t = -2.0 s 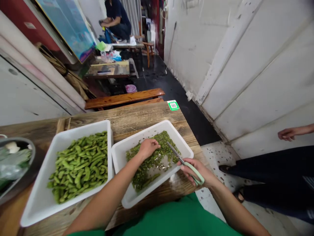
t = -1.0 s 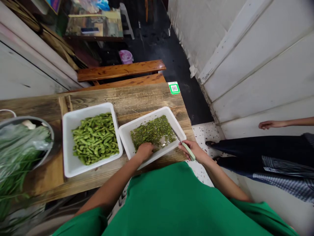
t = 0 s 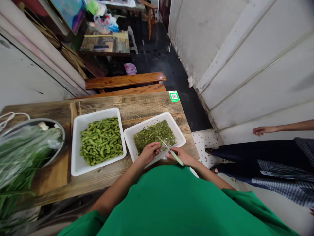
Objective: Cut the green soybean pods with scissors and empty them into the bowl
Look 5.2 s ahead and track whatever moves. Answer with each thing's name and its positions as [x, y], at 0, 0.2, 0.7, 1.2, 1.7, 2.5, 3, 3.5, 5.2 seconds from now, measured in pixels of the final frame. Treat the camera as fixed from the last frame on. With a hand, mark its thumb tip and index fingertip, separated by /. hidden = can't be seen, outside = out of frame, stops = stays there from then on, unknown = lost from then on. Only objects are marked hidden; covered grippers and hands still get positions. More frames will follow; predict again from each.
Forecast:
green soybean pods: [159, 147] [160, 147] [159, 149] [160, 146] [160, 145] hidden hidden hidden [161, 139]
left hand: [161, 145]/[160, 144] [161, 146]/[161, 145] [162, 149]/[159, 147] [161, 144]/[159, 144] [160, 144]/[159, 144] [150, 155]/[150, 155] [151, 150]/[151, 151] [157, 147]/[156, 148] [162, 137]/[161, 138]
right hand: [167, 157]/[169, 156] [167, 157]/[170, 158] [164, 158]/[169, 160] [165, 156]/[171, 159] [165, 156]/[171, 160] [170, 155]/[174, 157] [168, 156]/[172, 157] [167, 157]/[171, 158] [166, 149]/[169, 153]

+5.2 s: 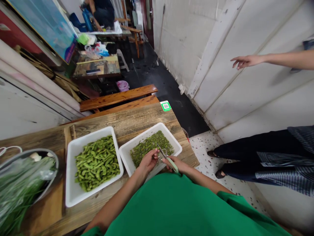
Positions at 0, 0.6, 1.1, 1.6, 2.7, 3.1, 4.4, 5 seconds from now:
scissors with pale green handles: [167, 158] [168, 159] [170, 160] [169, 158] [174, 158] [174, 158] [171, 159] [175, 159]
green soybean pods: [158, 151] [157, 153] [83, 154] hidden hidden hidden hidden hidden
left hand: [158, 150]/[157, 150] [158, 151]/[157, 152] [93, 153]/[88, 148] [151, 167]/[150, 154] [150, 149]/[152, 148] [153, 149]/[154, 148] [150, 148]/[151, 148] [146, 153]/[145, 154]
right hand: [162, 161]/[166, 165] [162, 162]/[168, 166] [166, 163]/[171, 165] [164, 162]/[169, 164] [169, 161]/[173, 164] [169, 161]/[173, 164] [166, 163]/[170, 164] [170, 163]/[174, 164]

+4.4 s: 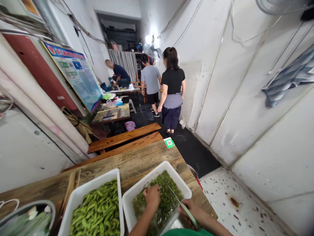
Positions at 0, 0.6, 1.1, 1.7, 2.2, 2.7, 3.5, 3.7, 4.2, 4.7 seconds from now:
scissors with pale green handles: [182, 205] [187, 206] [190, 205] [185, 202] [188, 201] [186, 196] [182, 200] hidden hidden hidden
green soybean pod: hidden hidden hidden hidden hidden [161, 183] [164, 198] [163, 198] [161, 196] [158, 194]
left hand: [158, 192]/[160, 192] [154, 199]/[152, 201] [160, 213]/[165, 201] [152, 193]/[152, 194] [160, 181]/[160, 181] [161, 185]/[162, 184] [166, 208]/[167, 208] [169, 207]/[167, 208] unknown
right hand: [177, 211]/[182, 214] [182, 212]/[187, 213] [185, 211]/[189, 213] [181, 207]/[185, 209] [184, 207]/[187, 209] [182, 201]/[185, 204] [179, 208]/[183, 211] unknown

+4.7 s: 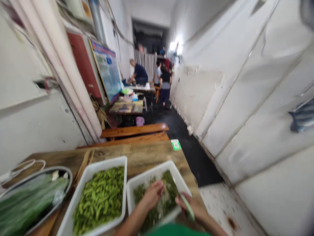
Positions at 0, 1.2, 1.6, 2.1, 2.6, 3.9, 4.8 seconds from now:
green soybean pod: [161, 186] [167, 181] [168, 189] [170, 186] [173, 182] [169, 186] hidden
left hand: [165, 183]/[163, 185] [171, 182]/[169, 185] [168, 190]/[166, 191] unknown

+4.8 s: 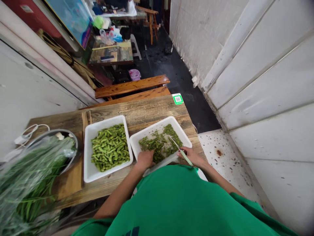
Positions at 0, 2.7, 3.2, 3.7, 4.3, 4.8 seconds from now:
left hand: [153, 159]/[154, 152] [160, 145]/[161, 145] unknown

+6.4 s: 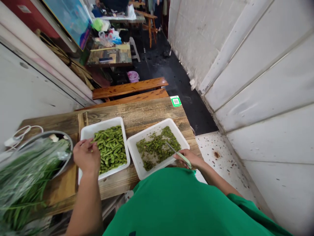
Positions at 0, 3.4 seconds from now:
white tray of green pod trimmings: [158, 147] [177, 137]
left hand: [96, 144]/[94, 139] [152, 147]/[153, 149]
right hand: [174, 158]/[176, 158] [208, 133]/[205, 130]

